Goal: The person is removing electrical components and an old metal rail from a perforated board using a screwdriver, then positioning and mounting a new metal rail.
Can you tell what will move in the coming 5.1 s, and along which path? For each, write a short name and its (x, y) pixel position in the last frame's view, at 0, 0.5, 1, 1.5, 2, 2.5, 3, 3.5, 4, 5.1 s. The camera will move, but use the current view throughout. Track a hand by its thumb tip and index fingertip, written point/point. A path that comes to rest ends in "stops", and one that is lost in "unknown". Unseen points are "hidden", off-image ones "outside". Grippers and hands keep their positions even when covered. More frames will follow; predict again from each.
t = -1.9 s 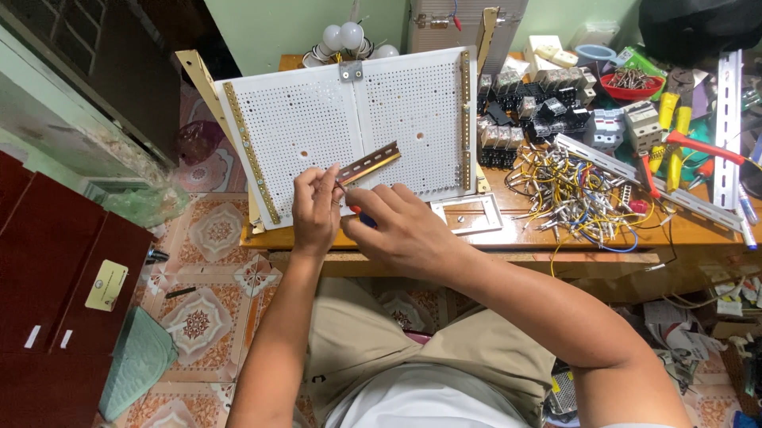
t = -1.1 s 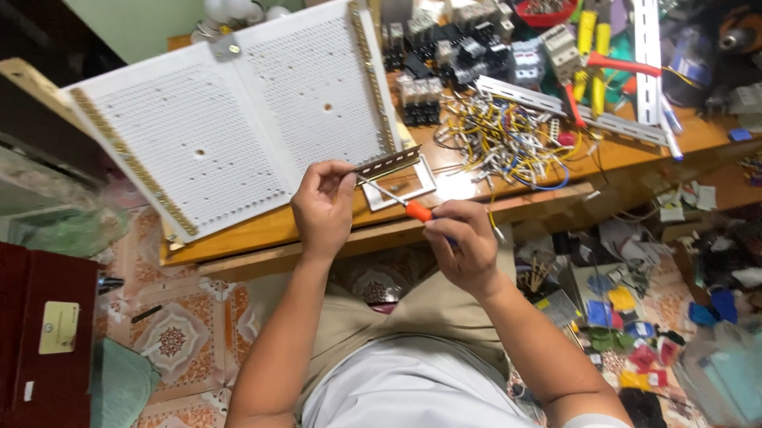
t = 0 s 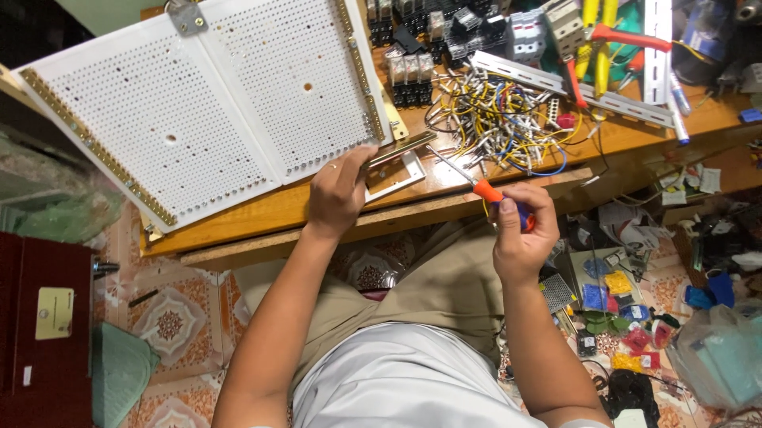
orange and blue screwdriver: (483, 189) (503, 193) (517, 194) (535, 238) (584, 254) (754, 125) (703, 105) (637, 120) (663, 126) (480, 122)
short brass-colored slotted rail: (399, 150) (402, 147) (402, 151) (424, 191) (485, 218) (719, 85) (689, 64) (692, 68) (692, 68) hidden
long silver slotted rail: (575, 92) (575, 92) (575, 92) (575, 92) (575, 92) (575, 92) (575, 92) (570, 88) (571, 91) (357, 71)
left hand: (371, 162)/(375, 154) (363, 162)/(376, 152) (355, 160)/(372, 156) (375, 193)/(386, 189) (399, 256)/(400, 217) (279, 189)/(265, 170) (278, 185)/(278, 185) (278, 182)/(280, 185) (278, 186)/(283, 191) (171, 217)/(156, 206)
right hand: (509, 197)/(507, 196) (532, 202)/(533, 194) (546, 204)/(546, 197) (492, 235)/(499, 201) (556, 233)/(532, 229) (741, 109)/(750, 112) (693, 99)/(713, 88) (625, 128)/(628, 91) (632, 144)/(628, 134) (446, 109)/(451, 78)

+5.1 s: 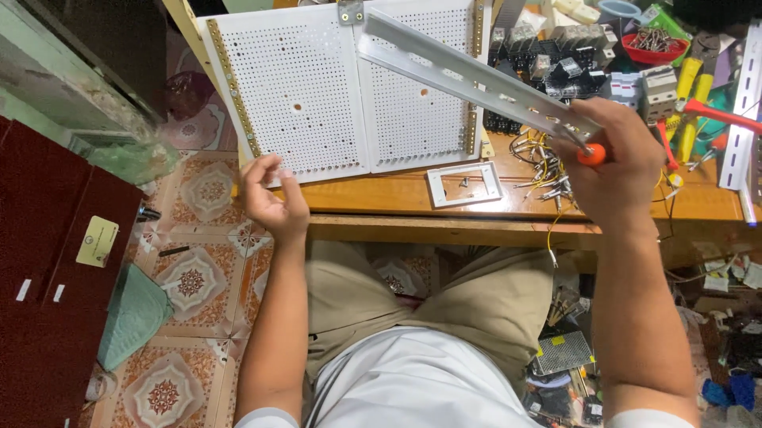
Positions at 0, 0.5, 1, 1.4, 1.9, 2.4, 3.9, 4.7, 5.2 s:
orange and blue screwdriver: (588, 152) (424, 145) (428, 149) (431, 144) (429, 149) (428, 151) (476, 140) (479, 146) (476, 149)
long silver slotted rail: (482, 83) (346, 130) (360, 124) (360, 122) (363, 136) (364, 138) (370, 138) stops
left hand: (280, 170)/(275, 157) (214, 153)/(205, 125) (284, 152)/(219, 114) (285, 153)/(221, 117) (288, 157)/(239, 123) (297, 156)/(254, 126) (292, 157)/(265, 140) stops
right hand: (555, 134)/(574, 107) (413, 131)/(413, 113) (416, 125)/(423, 104) (413, 122)/(424, 100) (418, 134)/(419, 116) (420, 138)/(420, 118) (462, 136)/(469, 105) (462, 137)/(467, 116) (463, 139)/(466, 114)

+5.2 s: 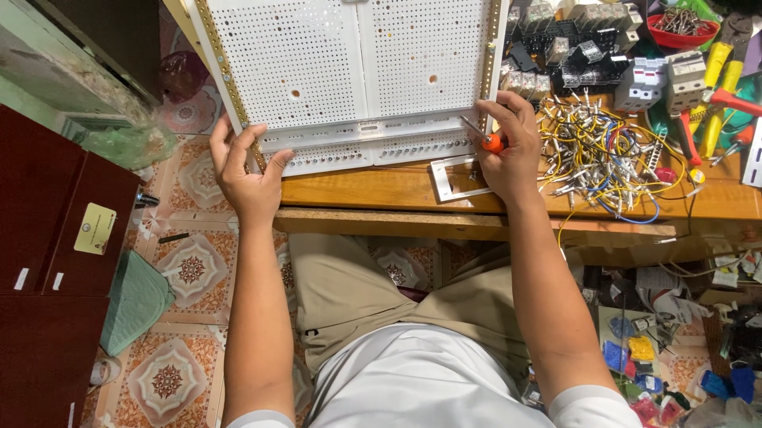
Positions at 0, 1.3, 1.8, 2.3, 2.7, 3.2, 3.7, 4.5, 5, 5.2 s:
orange and blue screwdriver: (489, 141) (491, 143) (491, 139) (489, 139) (485, 143) (521, 191) (545, 177) (529, 140) (527, 142) (519, 142)
long silver slotted rail: (376, 128) (376, 129) (377, 128) (377, 124) (377, 129) (409, 183) stops
left hand: (292, 147)/(264, 129) (293, 147)/(261, 129) (293, 147)/(263, 129) (289, 143)/(262, 126) (288, 147)/(264, 127) (327, 198)/(300, 182) (339, 202)/(313, 180) (474, 136)/(475, 113) stops
right hand: (475, 130)/(480, 103) (479, 134)/(481, 103) (477, 128)/(479, 102) (479, 119)/(477, 96) (470, 132)/(474, 107) (504, 193)/(504, 166) (555, 200)/(560, 176) (538, 144)/(547, 149) (530, 149)/(536, 152) (525, 157)/(524, 156)

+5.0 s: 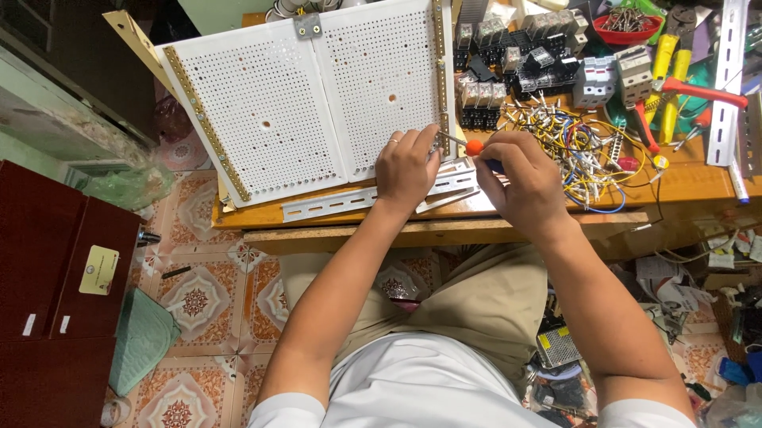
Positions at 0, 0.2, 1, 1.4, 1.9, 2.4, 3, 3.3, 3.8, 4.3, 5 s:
right hand: (477, 154)/(481, 156) (473, 162)/(470, 161) (469, 165)/(461, 153) (469, 150)/(470, 140) (474, 159)/(458, 145) (465, 154)/(459, 137) (469, 150)/(461, 128) (474, 149)/(466, 130) (475, 152)/(480, 133) (470, 158)/(473, 143) (474, 167)/(466, 159)

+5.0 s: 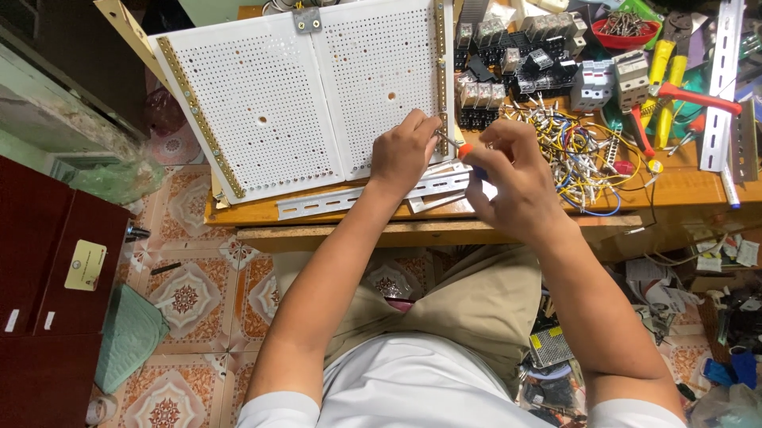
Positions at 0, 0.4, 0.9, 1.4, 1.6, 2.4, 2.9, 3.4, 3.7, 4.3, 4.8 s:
orange and blue screwdriver: (464, 151) (485, 149) (491, 162) (491, 159) (489, 163) (478, 157) (476, 159) (475, 158) (470, 153) (464, 152) (463, 147)
right hand: (477, 167)/(470, 159) (502, 153)/(504, 158) (505, 169)/(513, 172) (506, 161)/(511, 168) (501, 168)/(507, 174) (488, 164)/(491, 171) (487, 167)/(489, 174) (485, 163)/(489, 171) (473, 160)/(484, 151) (473, 171)/(467, 168) (470, 163)/(469, 153)

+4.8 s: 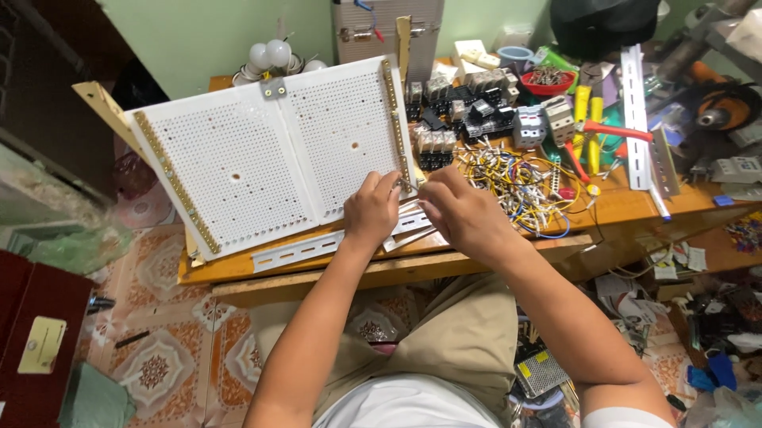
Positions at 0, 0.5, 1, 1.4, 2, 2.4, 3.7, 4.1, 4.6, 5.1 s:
right hand: (426, 203)/(424, 194) (428, 210)/(423, 205) (424, 205)/(419, 189) (433, 195)/(433, 178) (428, 208)/(424, 202) (433, 208)/(425, 197) (431, 202)/(431, 195) (426, 211)/(424, 199) (436, 210)/(429, 201) (431, 207)/(422, 211)

